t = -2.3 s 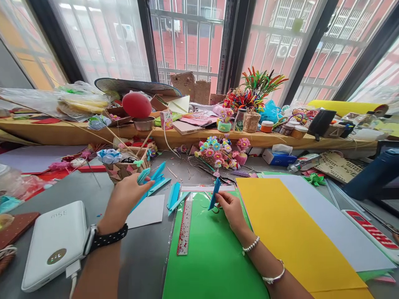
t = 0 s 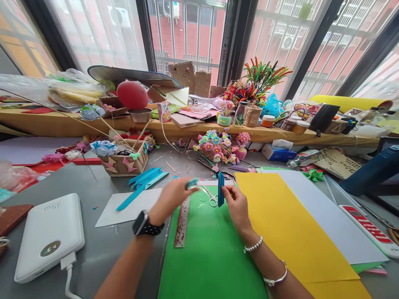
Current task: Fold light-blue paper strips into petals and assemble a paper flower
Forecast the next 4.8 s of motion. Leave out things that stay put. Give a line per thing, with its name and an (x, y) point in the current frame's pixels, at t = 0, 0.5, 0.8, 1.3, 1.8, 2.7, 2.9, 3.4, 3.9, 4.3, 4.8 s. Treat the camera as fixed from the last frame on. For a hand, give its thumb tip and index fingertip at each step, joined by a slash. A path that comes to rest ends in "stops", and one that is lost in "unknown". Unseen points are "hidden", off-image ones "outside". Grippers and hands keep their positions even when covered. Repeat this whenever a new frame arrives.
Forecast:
bundle of folded blue paper petals: (221, 189) (218, 190) (217, 190) (218, 190) (216, 193) (216, 191) (216, 190) (217, 190) (213, 194) (214, 192) (214, 201)
stack of pale-blue folded petals: (192, 184) (191, 187) (191, 189) (190, 193) (202, 196) (205, 188) (205, 188) (208, 190) (205, 192) stops
folded blue paper strip: (130, 199) (132, 200) (164, 203) (207, 208) (204, 209) (214, 191) hidden hidden hidden hidden hidden
left hand: (199, 189)/(195, 190) (137, 195)/(131, 197) unknown
right hand: (223, 187)/(220, 191) (220, 188)/(218, 192) (219, 188)/(217, 192) (220, 188)/(218, 192) (218, 190)/(218, 196) (219, 189)/(219, 190) (220, 189)/(218, 190) (220, 189)/(219, 190) (216, 194)/(215, 193) (217, 193)/(217, 196) (219, 192)/(217, 178)

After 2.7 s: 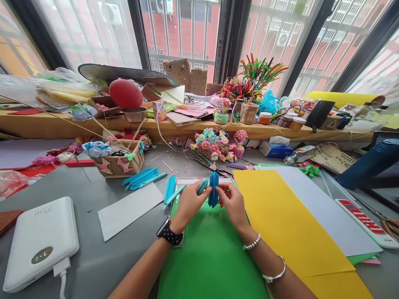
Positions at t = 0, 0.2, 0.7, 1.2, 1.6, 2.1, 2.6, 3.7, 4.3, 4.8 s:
bundle of folded blue paper petals: (214, 189) (214, 189) (215, 188) (211, 192) (212, 190) (212, 199) (212, 200) (217, 197) (216, 206) (219, 194)
stack of pale-blue folded petals: (203, 187) (203, 187) (206, 189) (203, 191) (201, 191) (203, 193) (204, 193) (209, 196) (210, 198) (206, 189)
left hand: (210, 188)/(208, 193) (212, 188)/(209, 195) (215, 190)/(213, 197) (214, 195)/(210, 197) (214, 195)/(207, 207) (216, 200)/(207, 209) (217, 201)/(205, 208) (221, 199)/(209, 210) (221, 202)/(207, 214) (216, 191)/(208, 200)
right hand: (217, 188)/(216, 189) (218, 187)/(215, 188) (218, 188)/(217, 189) (214, 192)/(213, 192) (214, 191)/(215, 194) (217, 190)/(215, 176) (216, 191)/(214, 177) (217, 189)/(220, 192) (221, 186)/(220, 188) (221, 185)/(219, 187)

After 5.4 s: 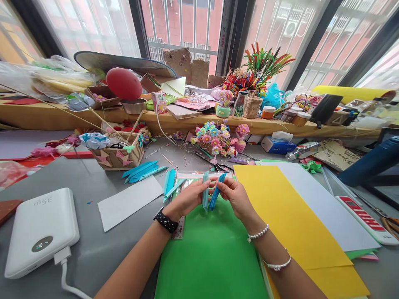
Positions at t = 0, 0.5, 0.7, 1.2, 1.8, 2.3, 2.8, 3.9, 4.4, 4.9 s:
bundle of folded blue paper petals: (217, 191) (214, 195) (213, 194) (212, 195) (206, 189) (206, 188) (211, 181) (210, 182) stops
right hand: (217, 182)/(213, 181) (215, 186)/(216, 181) (214, 187)/(215, 182) (213, 186)/(212, 182) (210, 189)/(208, 182) (207, 192)/(204, 186) (216, 187)/(210, 181) (216, 185)/(215, 183) (217, 187)/(213, 182) (213, 188)/(208, 183)

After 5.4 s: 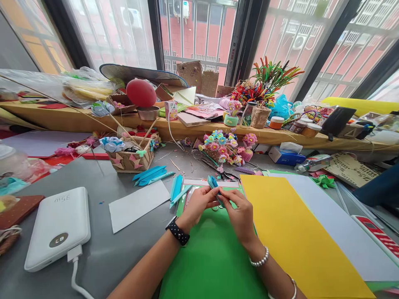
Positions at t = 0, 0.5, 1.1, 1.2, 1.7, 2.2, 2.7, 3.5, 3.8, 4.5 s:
bundle of folded blue paper petals: (214, 189) (215, 189) (214, 190) (215, 190) (214, 190) (214, 201) (214, 193) (214, 191) stops
left hand: (221, 187)/(223, 191) (221, 188)/(224, 191) (221, 187)/(223, 194) (221, 188)/(222, 195) (220, 186)/(221, 190) (218, 195)/(220, 202) (216, 189)/(221, 193) (217, 189)/(220, 190) (216, 186)/(219, 189) (219, 189)/(220, 191)
right hand: (221, 197)/(218, 190) (222, 197)/(217, 191) (221, 198)/(226, 183) (221, 198)/(224, 183) (223, 193)/(222, 187) (220, 199)/(222, 194) (220, 197)/(222, 191) (222, 196)/(221, 191) (222, 195)/(222, 189) (223, 195)/(220, 195)

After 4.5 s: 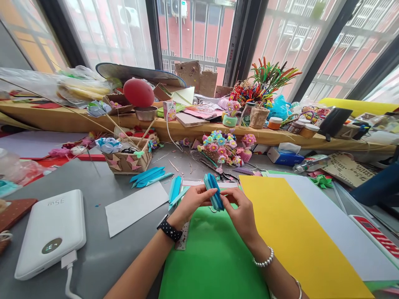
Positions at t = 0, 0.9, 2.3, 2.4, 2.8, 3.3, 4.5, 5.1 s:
right hand: (223, 197)/(220, 197) (224, 196)/(220, 192) (222, 201)/(218, 197) (222, 201)/(217, 196) (222, 200)/(216, 198) (215, 203)/(213, 193) (218, 202)/(214, 190) (220, 201)/(213, 193)

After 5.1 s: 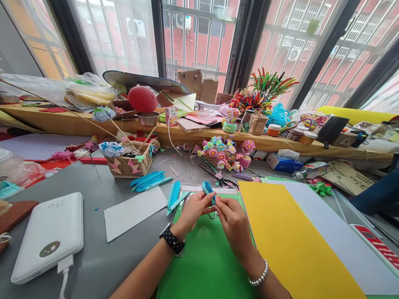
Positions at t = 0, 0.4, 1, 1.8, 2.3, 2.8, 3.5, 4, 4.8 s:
bundle of folded blue paper petals: (209, 194) (208, 193) (213, 199) (209, 198) (213, 200) stops
left hand: (218, 194)/(219, 197) (219, 194)/(220, 198) (216, 199)/(223, 198) (219, 205)/(217, 200) (219, 205)/(218, 203) (220, 202)/(216, 203) (218, 206)/(218, 202) (218, 205)/(219, 205) (216, 196)/(215, 199)
right hand: (219, 207)/(212, 199) (218, 210)/(209, 202) (213, 212)/(210, 210) (219, 206)/(215, 201) (218, 209)/(215, 203) (215, 210)/(211, 206) (213, 215)/(208, 223) (213, 214)/(211, 227) (209, 217)/(205, 210)

